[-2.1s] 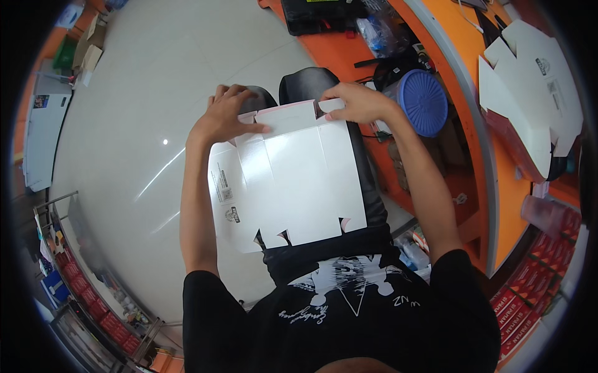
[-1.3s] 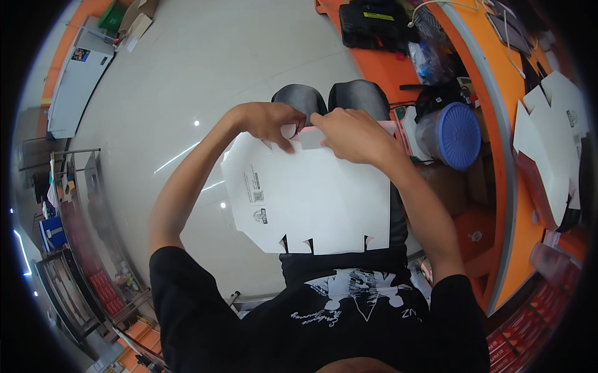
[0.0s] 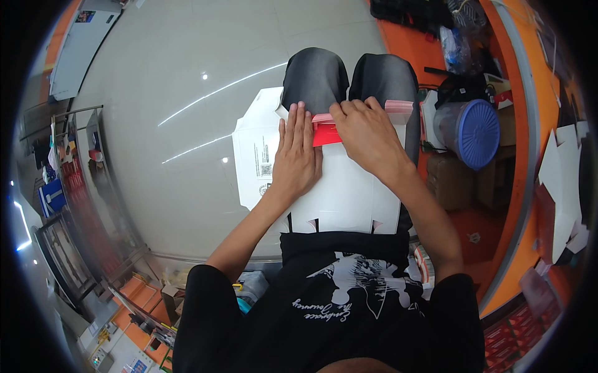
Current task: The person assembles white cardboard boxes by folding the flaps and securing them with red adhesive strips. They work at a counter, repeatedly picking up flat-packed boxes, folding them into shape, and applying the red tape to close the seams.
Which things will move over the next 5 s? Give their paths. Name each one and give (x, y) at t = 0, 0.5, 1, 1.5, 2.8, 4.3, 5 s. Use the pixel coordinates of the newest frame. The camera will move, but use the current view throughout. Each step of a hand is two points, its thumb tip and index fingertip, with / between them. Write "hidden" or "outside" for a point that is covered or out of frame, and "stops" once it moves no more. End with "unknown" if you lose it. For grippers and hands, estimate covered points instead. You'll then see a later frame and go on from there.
stack of flat white box blanks: (323, 173) (321, 165) (352, 123) (351, 139) (342, 163) (359, 117) (358, 118)
left hand: (313, 147)/(307, 113) (293, 127)/(294, 106) (278, 94)/(271, 72) (303, 141)/(284, 121) (328, 101)/(341, 81) (329, 184)/(320, 168) (361, 135)/(367, 109)
right hand: (352, 128)/(341, 113) (384, 183)/(406, 160) (402, 124)/(411, 94) (377, 81)/(360, 54) (364, 109)/(364, 87) (406, 71)/(381, 16) (368, 53)/(326, 24)

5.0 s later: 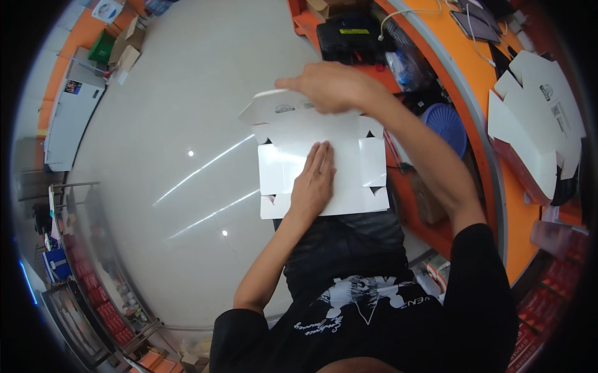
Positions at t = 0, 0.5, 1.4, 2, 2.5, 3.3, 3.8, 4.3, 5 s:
stack of flat white box blanks: (321, 154) (322, 181) (322, 170) (317, 171) (317, 172) (348, 228) stops
white and red cardboard box blank: hidden hidden hidden hidden hidden (310, 152) (296, 161) (302, 163) (312, 170)
left hand: (332, 170)/(331, 146) (321, 195)/(315, 174) (255, 190)/(247, 174) (280, 217)/(271, 213) (280, 214)/(263, 203) (282, 191)/(251, 170) (319, 148)/(329, 145) (350, 159)/(358, 164) (367, 178)/(365, 174)
right hand: (316, 100)/(281, 86) (324, 215)/(309, 195) (339, 122)/(326, 103) (375, 190)/(390, 159) (374, 184)/(389, 158) (377, 171)/(379, 158) (391, 185)/(402, 155) (365, 192)/(361, 179) (378, 131)/(378, 118)

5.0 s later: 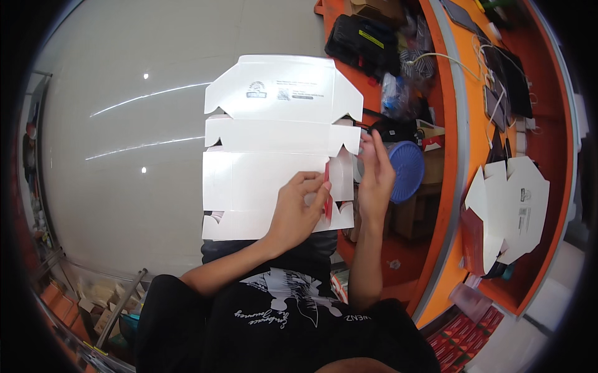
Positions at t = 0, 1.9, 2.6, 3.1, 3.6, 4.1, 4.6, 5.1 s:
stack of flat white box blanks: (344, 186) (307, 166) (298, 159) (299, 150) (288, 150) (285, 153) (343, 165) (343, 165)
white and red cardboard box blank: (276, 151) (491, 178) (486, 204) (497, 208) (504, 214) stops
white and red cardboard box blank: hidden (294, 159) (286, 154) (285, 148) (282, 149) (281, 151) (263, 142) (271, 145)
left hand: (331, 184)/(327, 178) (333, 236)/(344, 222) (322, 232)/(330, 211) (320, 232)/(329, 211) (307, 203)/(308, 187) (321, 200)/(320, 184) (299, 149)/(310, 152) (319, 169)/(323, 175)
right hand: (363, 145)/(366, 131) (527, 218)/(534, 215) (481, 241)/(488, 243) (504, 237)/(516, 244) (338, 179)/(353, 163) (339, 181)/(352, 161) (339, 212)/(357, 186) (321, 206)/(325, 192)

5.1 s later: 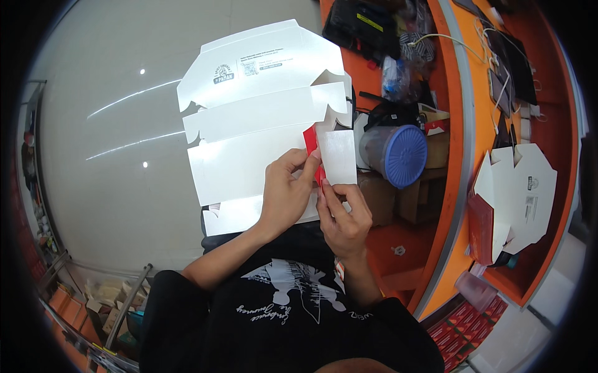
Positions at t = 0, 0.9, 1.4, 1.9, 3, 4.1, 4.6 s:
stack of flat white box blanks: (340, 157) (340, 157) (340, 157) (340, 157) (340, 157) (340, 157) (280, 141)
white and red cardboard box blank: (266, 132) (268, 136) (269, 148) (271, 145) (519, 170) (512, 202) (512, 202)
white and red cardboard box blank: hidden hidden hidden hidden (298, 142) (298, 142) (279, 141)
left hand: (317, 155)/(323, 161) (335, 192)/(329, 159) (328, 191)/(328, 162) (328, 189)/(328, 160) (335, 256)/(353, 210) (326, 233)/(345, 196) (316, 204)/(318, 174)
right hand: (322, 194)/(324, 179) (360, 164)/(333, 151) (334, 157)/(335, 151) (333, 148)/(333, 149) (525, 214)/(525, 221) (477, 230)/(496, 218) (346, 167)/(355, 152)

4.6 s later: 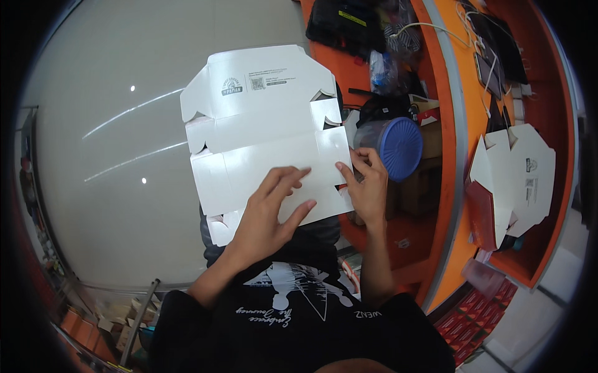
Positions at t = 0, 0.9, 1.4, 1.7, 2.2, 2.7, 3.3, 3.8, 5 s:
stack of flat white box blanks: (269, 145) (323, 150) stops
white and red cardboard box blank: (269, 145) (248, 139) (258, 137) (257, 138) (263, 139) (267, 144) (261, 156) (269, 162) (507, 165)
left hand: (310, 204)/(310, 174) (287, 134)/(300, 140) (316, 156)/(319, 160) (317, 166)/(321, 172) (340, 190)/(334, 164) (331, 193)/(330, 170) (324, 187)/(325, 166) (317, 187)/(323, 171) (331, 270)/(342, 242)
right hand: (339, 165)/(347, 149) (340, 200)/(344, 191) (318, 190)/(322, 181) (319, 185)/(324, 170) (344, 175)/(330, 152) (345, 144)/(343, 139) (326, 156)/(325, 154) (321, 169)/(323, 168) (518, 207)/(523, 205)

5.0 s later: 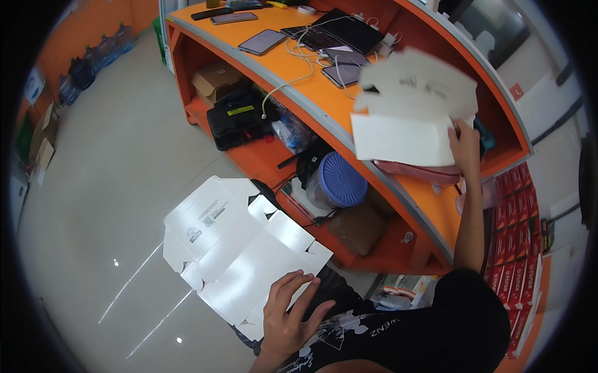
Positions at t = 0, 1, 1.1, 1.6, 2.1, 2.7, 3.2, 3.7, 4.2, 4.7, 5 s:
stack of flat white box blanks: (241, 254) (238, 253) (239, 256) (253, 241) stops
white and red cardboard box blank: (413, 114) (418, 127) (418, 127) (418, 127) (418, 127) (418, 127) (418, 127) (418, 127) (418, 127) (418, 127) hidden
white and red cardboard box blank: (241, 254) (239, 253) (240, 256) (221, 261) (222, 257) (228, 258) (234, 259) (235, 257) (237, 267) (268, 236) (391, 82)
left hand: (334, 304)/(319, 282) (324, 292)/(310, 275) (320, 286)/(307, 272) (254, 250)/(263, 245) (266, 244)/(274, 243) (302, 255)/(286, 238) (306, 260)/(292, 242) (303, 257)/(290, 240) (301, 259)/(291, 243) (316, 277)/(300, 259) (336, 291)/(327, 272)
right hand: (451, 128)/(454, 121) (292, 241)/(297, 211) (294, 240)/(294, 215) (298, 268)/(283, 247) (291, 266)/(286, 258) (301, 233)/(284, 242) (287, 217)/(284, 217) (284, 225)/(285, 224) (285, 240)/(288, 240) (295, 206)/(299, 199) (437, 100)/(443, 97)

